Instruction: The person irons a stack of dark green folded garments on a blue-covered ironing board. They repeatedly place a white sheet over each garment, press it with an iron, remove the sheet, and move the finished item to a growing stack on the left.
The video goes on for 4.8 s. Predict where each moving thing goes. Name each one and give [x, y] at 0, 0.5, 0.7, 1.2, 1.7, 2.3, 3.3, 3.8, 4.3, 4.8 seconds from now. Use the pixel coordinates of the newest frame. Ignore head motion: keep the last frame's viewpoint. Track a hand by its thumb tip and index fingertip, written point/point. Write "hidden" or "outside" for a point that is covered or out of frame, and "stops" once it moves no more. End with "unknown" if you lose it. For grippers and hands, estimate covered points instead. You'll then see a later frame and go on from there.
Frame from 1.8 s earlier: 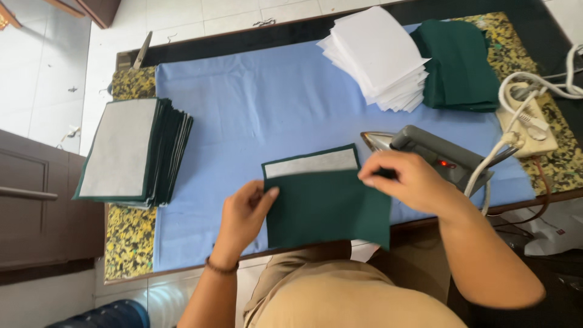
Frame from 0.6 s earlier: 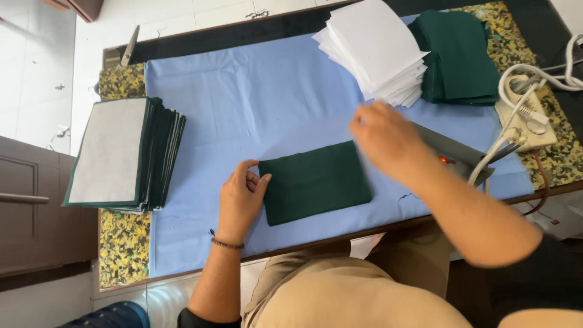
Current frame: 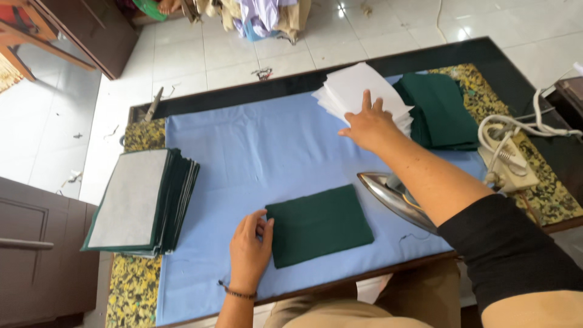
grey electric iron: [401, 199] [401, 199] [401, 199] [401, 199] [401, 199] [401, 199] [349, 218] [351, 221] [355, 215] [359, 214]
white interfacing sheet: [363, 95] [360, 100] [312, 147] [309, 226] [312, 227] stops
left hand: [270, 222]/[267, 214] [261, 221]/[258, 210] [254, 221]/[257, 208] [276, 238]/[265, 222] [276, 239]/[277, 228] [285, 244]/[276, 226] stops
right hand: [341, 130]/[350, 121] [386, 122]/[356, 104] [356, 177]/[331, 164] [351, 306]/[333, 240] [342, 270]/[334, 242] [351, 247]/[334, 241] [324, 191]/[340, 184] [324, 200]/[333, 190] [325, 190]/[338, 181] [333, 182]/[348, 177]

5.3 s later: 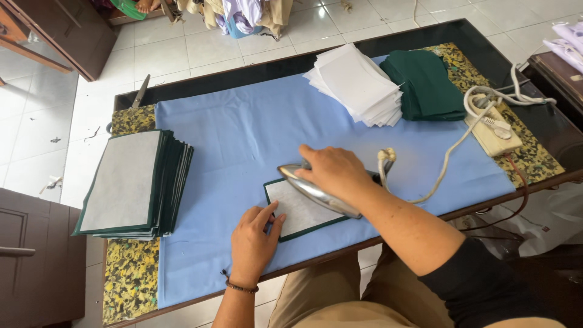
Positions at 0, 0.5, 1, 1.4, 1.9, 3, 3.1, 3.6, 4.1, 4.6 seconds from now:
grey electric iron: [328, 190] [295, 196] [294, 195] [292, 218] [292, 218] [290, 185] [290, 183] [292, 182] [293, 180] [312, 207]
left hand: [281, 218]/[277, 205] [245, 219]/[231, 208] [198, 236]/[188, 229] [201, 238]/[196, 231] [156, 247]/[150, 247] [161, 251]/[161, 255] [161, 251]/[161, 255] [243, 246]/[239, 234] [280, 241]/[277, 228] [252, 259]/[238, 252]
right hand: [298, 173]/[312, 166] [263, 189]/[274, 182] [264, 191]/[274, 186] [263, 225]/[269, 220] [268, 234]/[273, 225] [259, 193]/[274, 179] [260, 192]/[274, 178] [258, 189]/[270, 174] [257, 181]/[274, 171] [278, 222]/[294, 203]

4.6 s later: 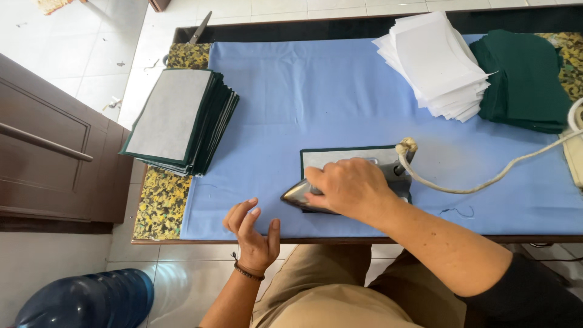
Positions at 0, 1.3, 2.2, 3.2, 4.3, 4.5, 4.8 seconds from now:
grey electric iron: [344, 188] [375, 176] [383, 166] [377, 184] [379, 177] [405, 172] [432, 171]
left hand: [271, 221]/[259, 212] [311, 222]/[314, 204] [306, 217]/[312, 203] stops
right hand: [305, 193]/[327, 178] [339, 161]/[364, 143] [354, 143]/[381, 140] [347, 195]/[376, 183] [344, 167]/[373, 160] [369, 149]/[401, 147] [400, 141]/[433, 145]

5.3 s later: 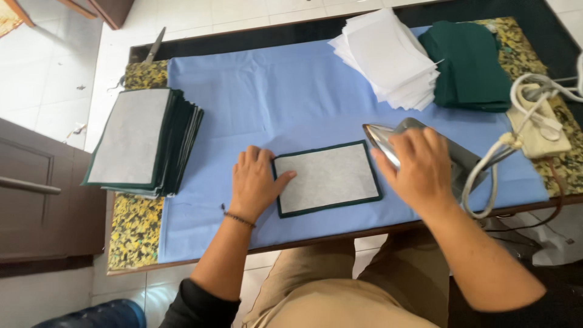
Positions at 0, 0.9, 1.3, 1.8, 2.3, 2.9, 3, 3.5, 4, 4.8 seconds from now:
grey electric iron: [426, 159] [412, 153] stops
dark green fabric piece: [326, 179] [196, 148] [117, 132] [131, 137] [127, 132] stops
white interfacing sheet: [326, 179] [196, 148] [114, 131] [129, 135] [126, 131] stops
dark green fabric piece: hidden hidden hidden hidden hidden [443, 57] [443, 57] [462, 59] [467, 49] [362, 183]
left hand: [290, 177]/[271, 161] [150, 189]/[142, 184] [69, 172]/[59, 167] [96, 171]/[83, 167] [101, 170]/[69, 162] [278, 207]/[272, 198] [280, 208]/[274, 200] [286, 210]/[286, 207] [312, 185]/[311, 174] [327, 183]/[327, 174]
right hand: [374, 152]/[393, 144] [250, 128]/[250, 117] [156, 92]/[160, 81] [166, 100]/[166, 87] [236, 150]/[227, 130] [447, 106]/[447, 88] [447, 107]/[448, 91] [468, 94]/[470, 87] [498, 40]/[489, 48] [410, 116]/[402, 118]

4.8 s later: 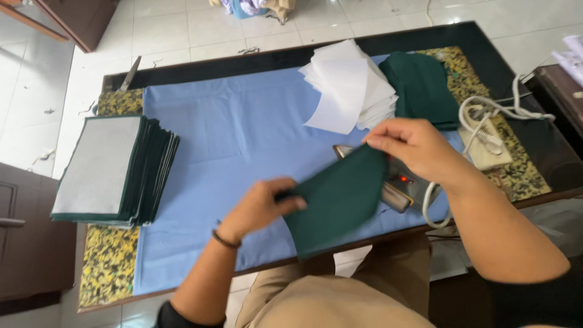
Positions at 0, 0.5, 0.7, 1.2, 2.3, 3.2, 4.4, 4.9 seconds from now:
grey electric iron: [396, 182] [396, 182] [396, 182] [396, 182] [396, 182] [396, 182] [329, 186] [344, 179]
dark green fabric piece: [335, 202] [287, 183] [290, 194] [291, 200] stops
white interfacing sheet: [339, 95] [339, 95] [339, 95] [343, 92] [295, 200] [293, 200] stops
left hand: [302, 205]/[302, 195] [256, 209]/[264, 203] [257, 224]/[263, 215] [268, 238]/[264, 222] [257, 209]/[242, 194] [254, 209]/[249, 199] [258, 221]/[249, 200] [258, 222]/[247, 202]
right hand: [373, 142]/[366, 143] [338, 192]/[333, 190] [341, 210]/[336, 208] [341, 145]/[342, 150] [329, 204]/[327, 201] [326, 205]/[326, 203] [304, 172]/[322, 165] [318, 162]/[339, 159]

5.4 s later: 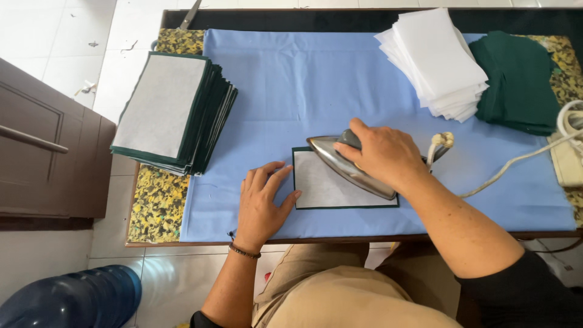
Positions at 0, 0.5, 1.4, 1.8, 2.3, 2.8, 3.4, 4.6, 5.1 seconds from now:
grey electric iron: [364, 166] [330, 180] [335, 192] [376, 184] [327, 156] [328, 156] [327, 156] [335, 156] [330, 185]
left hand: [297, 190]/[290, 169] [250, 182]/[235, 170] [244, 181]/[236, 169] [248, 179]/[243, 169] [251, 178]/[245, 170] [262, 177]/[256, 169] [180, 179]/[157, 174] [134, 160]/[140, 167] [135, 162]/[142, 169]
right hand: [338, 148]/[360, 144] [299, 181]/[320, 170] [307, 212]/[325, 195] [351, 197]/[371, 182] [290, 156]/[315, 145] [287, 139]/[318, 148] [291, 156]/[317, 144] [301, 145]/[325, 143] [299, 192]/[322, 183]

